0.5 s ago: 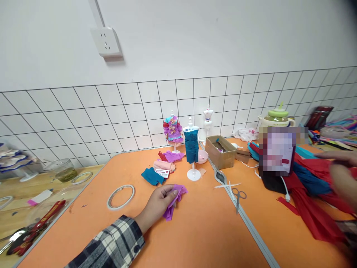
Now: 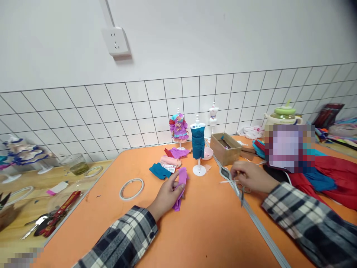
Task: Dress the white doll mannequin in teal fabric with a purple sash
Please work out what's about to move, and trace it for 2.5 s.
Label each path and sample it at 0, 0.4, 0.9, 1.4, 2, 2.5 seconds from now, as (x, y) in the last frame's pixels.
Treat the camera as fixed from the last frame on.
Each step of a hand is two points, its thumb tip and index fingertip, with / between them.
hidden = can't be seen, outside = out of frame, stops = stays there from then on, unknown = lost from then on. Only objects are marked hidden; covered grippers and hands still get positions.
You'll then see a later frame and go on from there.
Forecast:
purple fabric strip: (181, 186) (180, 186) (177, 187) (172, 190) (176, 191) (180, 190)
small metal scissors: (243, 193) (243, 194) (234, 195) (219, 184) (219, 192) (217, 193)
left hand: (187, 184)/(182, 171) (186, 184)/(180, 171) (186, 189)/(176, 167) (176, 187)/(171, 168) (184, 191)/(173, 168) (188, 194)/(176, 169)
right hand: (240, 177)/(232, 180) (246, 188)/(236, 187) (237, 186)/(226, 183) (229, 189)/(227, 189) (230, 193)/(222, 192) (226, 192)/(220, 195)

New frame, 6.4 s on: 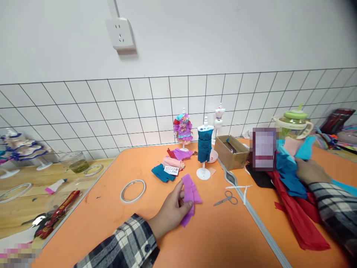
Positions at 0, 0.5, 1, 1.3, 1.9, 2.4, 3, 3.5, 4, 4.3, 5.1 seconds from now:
purple fabric strip: (190, 198) (189, 197) (187, 197) (181, 198) (184, 198) (190, 202) (201, 211) (195, 200) (198, 207) (197, 213) (194, 224)
small metal scissors: (226, 199) (226, 199) (226, 199) (226, 199) (221, 192) (216, 197) (217, 182) (216, 208) (215, 215) (216, 217) (216, 226)
dark teal fabric: hidden (296, 176) (305, 185) stops
light blue fabric: hidden (331, 172) (335, 185) stops
left hand: (197, 201)/(190, 179) (197, 203)/(192, 181) (194, 203)/(188, 177) (184, 197)/(182, 174) (191, 199)/(181, 171) (201, 210)/(193, 177) (207, 208)/(203, 207) (198, 199)/(196, 192) (205, 211)/(202, 197) (203, 215)/(200, 188) (206, 218)/(202, 217)

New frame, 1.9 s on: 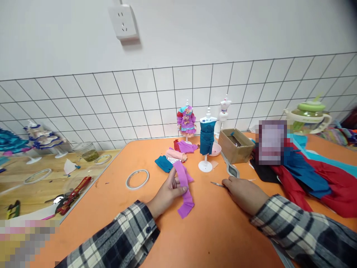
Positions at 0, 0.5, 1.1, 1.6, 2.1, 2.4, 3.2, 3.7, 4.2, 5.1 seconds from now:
purple fabric strip: (184, 188) (189, 192) (200, 200) (194, 190) (197, 196) (195, 201) (191, 212) stops
small metal scissors: (221, 185) (215, 188) (216, 174) (214, 198) (213, 205) (213, 207) (212, 214) (213, 216) (213, 213) (209, 212)
left hand: (190, 189)/(182, 163) (199, 200)/(194, 169) (205, 197)/(201, 197) (197, 189)/(196, 183) (203, 201)/(201, 188) (200, 204)/(200, 179) (203, 207)/(200, 206) (202, 208)/(199, 209) (201, 204)/(199, 205) (202, 202)/(199, 201)
right hand: (231, 188)/(225, 189) (211, 194)/(211, 192) (206, 178)/(211, 175) (222, 204)/(215, 209) (216, 216)/(213, 213) (217, 221)/(214, 214) (219, 225)/(207, 224) (219, 226)/(207, 225) (220, 224)/(207, 224) (215, 224)/(208, 223)

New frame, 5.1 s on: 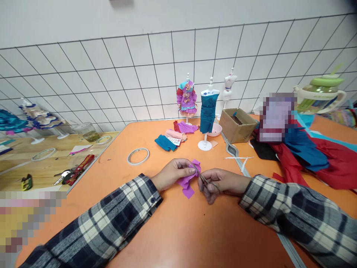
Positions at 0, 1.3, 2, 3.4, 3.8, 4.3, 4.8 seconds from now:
left hand: (198, 172)/(196, 173) (201, 176)/(196, 177) (202, 180)/(197, 180) (202, 183)/(197, 184) (203, 184)/(198, 184) (195, 170)/(200, 173) (201, 177)/(199, 180)

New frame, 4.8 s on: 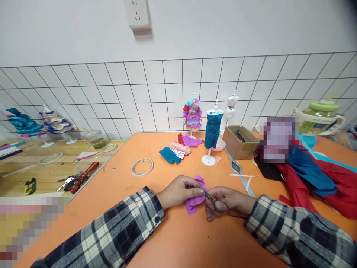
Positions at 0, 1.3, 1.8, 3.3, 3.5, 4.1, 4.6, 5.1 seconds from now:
purple fabric strip: (196, 197) (198, 189) (195, 181) (209, 173) (210, 177) (206, 170) (202, 178) (201, 178)
small purple fabric offcut: hidden hidden (182, 179) (166, 163) stops
small metal scissors: (210, 197) (228, 178) (229, 180) hidden hidden hidden hidden hidden
left hand: (207, 194)/(204, 197) (197, 189)/(201, 166) (182, 171)/(187, 162) (184, 189)/(192, 180) (206, 186)/(200, 156) (195, 176)/(195, 178) (195, 179)/(199, 179) (184, 179)/(187, 182)
right hand: (218, 207)/(212, 211) (231, 186)/(231, 180) (204, 198)/(197, 187) (213, 170)/(211, 163) (207, 170)/(209, 171) (220, 163)/(219, 161) (208, 178)/(206, 178) (222, 175)/(217, 178)

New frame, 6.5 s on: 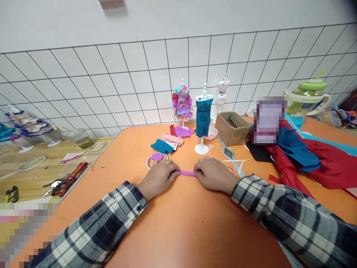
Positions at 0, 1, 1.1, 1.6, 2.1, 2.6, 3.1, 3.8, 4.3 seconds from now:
left hand: (179, 172)/(179, 174) (194, 204)/(194, 177) (197, 206)/(193, 177) (197, 201)/(190, 177) (196, 201)/(191, 177) (203, 205)/(200, 175) (207, 206)/(200, 177) (207, 209)/(200, 178) (204, 201)/(195, 176)
right hand: (198, 173)/(198, 177) (192, 173)/(198, 176) (192, 172)/(197, 176) (204, 175)/(202, 176) (202, 174)/(205, 176) (201, 173)/(205, 175) (210, 175)/(210, 174) (214, 176)/(213, 174) (213, 173)/(211, 173)

